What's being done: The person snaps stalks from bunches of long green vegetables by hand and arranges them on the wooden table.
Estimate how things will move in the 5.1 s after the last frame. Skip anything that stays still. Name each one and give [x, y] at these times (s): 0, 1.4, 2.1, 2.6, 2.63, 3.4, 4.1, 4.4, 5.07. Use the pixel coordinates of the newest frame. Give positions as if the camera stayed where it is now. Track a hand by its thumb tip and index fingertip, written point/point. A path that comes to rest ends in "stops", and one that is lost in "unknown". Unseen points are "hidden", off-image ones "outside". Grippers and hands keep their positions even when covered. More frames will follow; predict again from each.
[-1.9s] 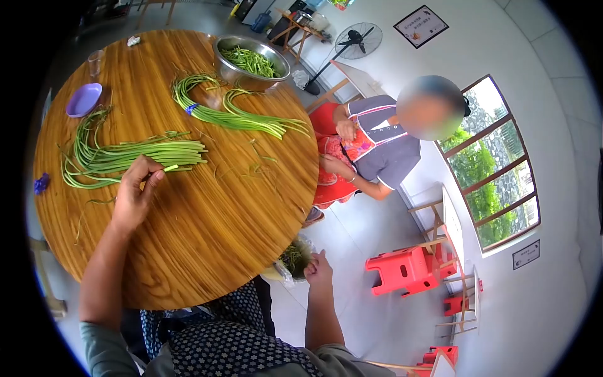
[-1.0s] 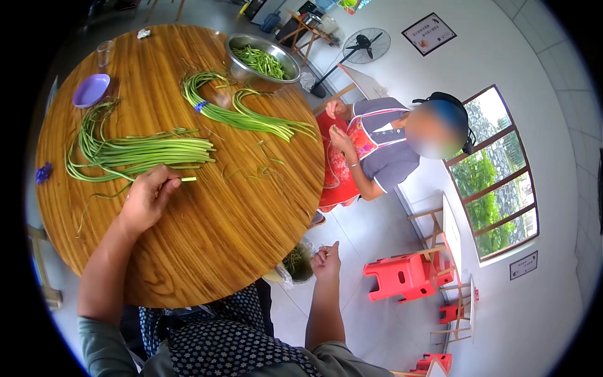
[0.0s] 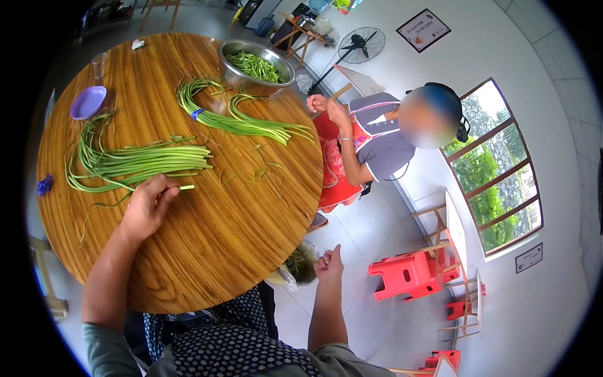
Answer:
long green garlic scape: [133, 189] [131, 190] [131, 189] [134, 189] [133, 189] [130, 189] [145, 186] [144, 181] [140, 172]
handful of short garlic scape pieces: hidden hidden hidden [288, 281] [293, 284] [280, 54] hidden hidden hidden
left hand: [174, 192]/[172, 191] [176, 194]/[175, 190] [173, 189]/[171, 190] [173, 190]/[172, 190] [174, 190]/[172, 190] [174, 191]/[174, 186] [180, 195]/[182, 186] [173, 186]/[176, 179] [165, 179]/[169, 170]
right hand: [334, 246]/[329, 252] [285, 276]/[277, 278] [235, 313]/[227, 308] [296, 279]/[287, 277] [301, 277]/[292, 275] [290, 60]/[293, 62] [186, 177]/[190, 181] [194, 168]/[190, 170] [206, 164]/[193, 167]

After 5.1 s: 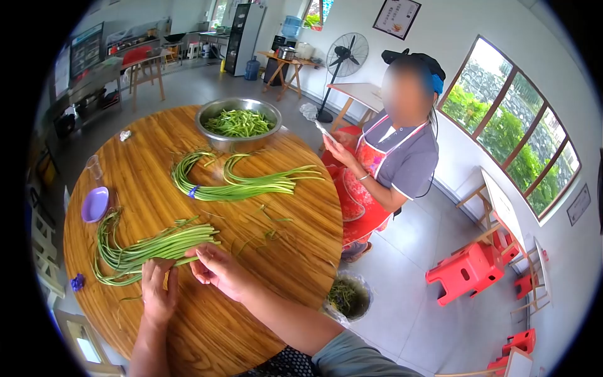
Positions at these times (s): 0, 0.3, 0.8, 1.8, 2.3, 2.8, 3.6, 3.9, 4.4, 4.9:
handful of short garlic scape pieces: hidden hidden hidden hidden hidden hidden [214, 245] [205, 259] [197, 273] hidden
left hand: [171, 272]/[171, 263] [177, 277]/[178, 269] [182, 278]/[180, 271] [181, 276]/[179, 271] [182, 278]/[181, 272] [184, 283]/[186, 274] [176, 273]/[175, 266] [175, 274]/[176, 267] [177, 275]/[176, 268] [181, 277]/[181, 270]
right hand: [200, 251]/[190, 257] [201, 253]/[196, 260] [207, 243]/[195, 254] [187, 276]/[185, 264] [185, 279]/[185, 264] [187, 278]/[193, 272] [218, 235]/[217, 230] [205, 251]/[202, 248] [194, 263]/[192, 267] [191, 276]/[192, 275]

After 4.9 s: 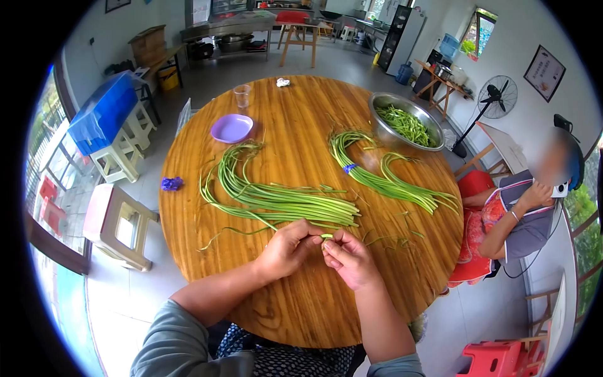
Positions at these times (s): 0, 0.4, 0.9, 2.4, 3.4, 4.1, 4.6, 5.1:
long green garlic scape: [274, 228] [267, 225] [252, 213] [256, 224] [265, 226] [264, 224] [237, 193] [204, 62]
handful of short garlic scape pieces: hidden hidden hidden hidden [365, 228] [330, 241] hidden hidden
left hand: [318, 242]/[322, 235] [310, 232]/[315, 226] [291, 212]/[296, 201] [310, 237]/[313, 233] [314, 241]/[318, 243] [312, 238]/[313, 235] [253, 194]/[259, 184] [176, 16]/outside
right hand: [330, 245]/[330, 244] [324, 250]/[325, 247] [336, 236]/[337, 235] [324, 225]/[328, 228] [380, 214]/[375, 219] [323, 241]/[322, 238] [342, 228]/[345, 228] [459, 314]/[463, 313]

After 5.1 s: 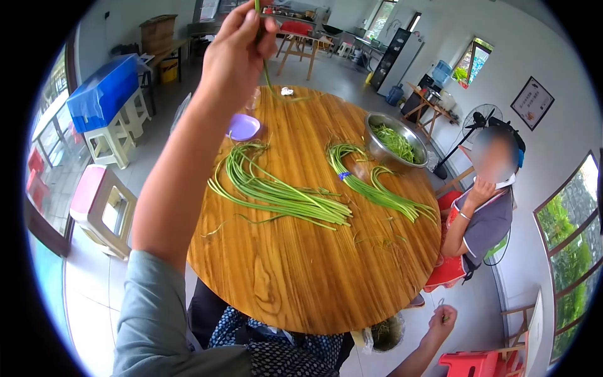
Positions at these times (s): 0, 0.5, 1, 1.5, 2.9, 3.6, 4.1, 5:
long green garlic scape: [264, 62] [291, 223] [303, 235] [314, 243] [305, 254] [302, 234] [304, 236] [293, 258]
handful of short garlic scape pieces: hidden hidden hidden [334, 234] [349, 235] [337, 248] [340, 248] [346, 247]
left hand: [252, 15]/[268, 2] [319, 204]/[324, 201] [321, 230]/[322, 231] [326, 241]/[330, 240] [322, 236]/[323, 236] [316, 231]/[322, 227] [322, 231]/[321, 229] [322, 232]/[320, 229]
right hand: [440, 307]/[443, 307] [443, 296]/[440, 295] [337, 217]/[340, 221] [342, 219]/[338, 221] [338, 227]/[338, 228] [332, 239]/[326, 239] [331, 225]/[333, 224] [349, 224]/[344, 223]

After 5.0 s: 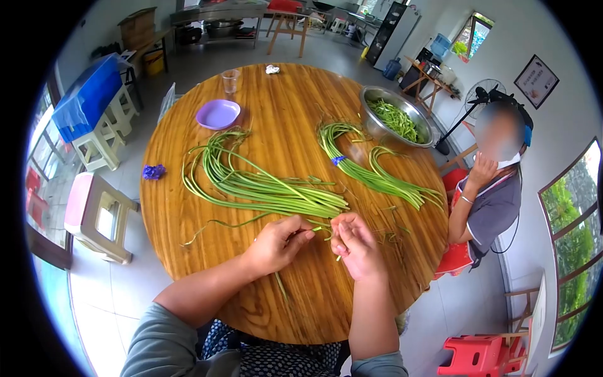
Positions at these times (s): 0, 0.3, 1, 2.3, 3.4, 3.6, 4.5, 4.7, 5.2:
long green garlic scape: [278, 269] [276, 269] [283, 228] [289, 272] [286, 238] [285, 237] [285, 247] stops
handful of short garlic scape pieces: [339, 253] [329, 259] [330, 266] [358, 251] hidden hidden [335, 246] [367, 229] [329, 257]
left hand: [311, 237]/[308, 233] [309, 233]/[306, 230] [278, 193]/[283, 194] [317, 250]/[320, 250] [303, 234]/[305, 230] [301, 232]/[304, 228] [304, 230]/[306, 227] [300, 225]/[303, 224] [303, 231]/[305, 229]
right hand: [342, 226]/[337, 224] [323, 234]/[323, 233] [326, 247]/[327, 245] [343, 242]/[346, 237] [314, 236]/[317, 231] [314, 237]/[316, 232] [347, 220]/[346, 219] [383, 211]/[379, 208] [329, 230]/[327, 230]

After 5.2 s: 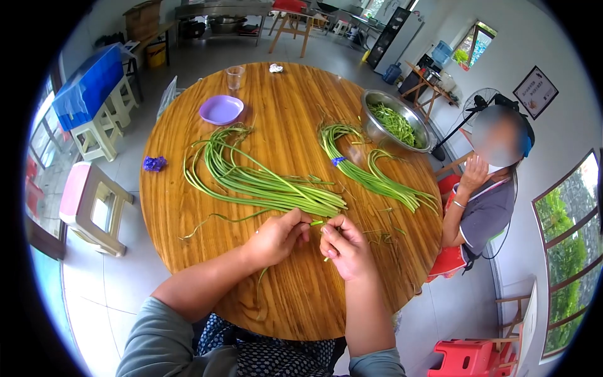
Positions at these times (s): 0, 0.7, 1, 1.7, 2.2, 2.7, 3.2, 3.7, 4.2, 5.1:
long green garlic scape: [285, 240] [282, 217] [248, 206] [324, 234] [325, 276] [322, 280] [297, 272] [287, 278] [302, 272] [303, 281]
handful of short garlic scape pieces: [329, 254] [326, 244] [392, 251] [379, 265] [369, 274] [353, 279] [338, 284] [325, 287] [354, 271] [329, 267]
left hand: [304, 227]/[306, 226] [279, 190]/[283, 191] [256, 173]/[260, 172] [318, 237]/[327, 230] [316, 281]/[322, 270] [320, 287]/[323, 284] [310, 283]/[320, 281] [292, 286]/[311, 276] [303, 273]/[313, 270] [306, 288]/[305, 282]
right hand: [329, 227]/[327, 228] [314, 244]/[316, 244] [402, 264]/[402, 256] [444, 288]/[433, 292] [351, 276]/[356, 282] [355, 271]/[356, 260] [332, 291]/[335, 288] [316, 280]/[320, 276] [365, 259]/[354, 264] [332, 262]/[328, 266]

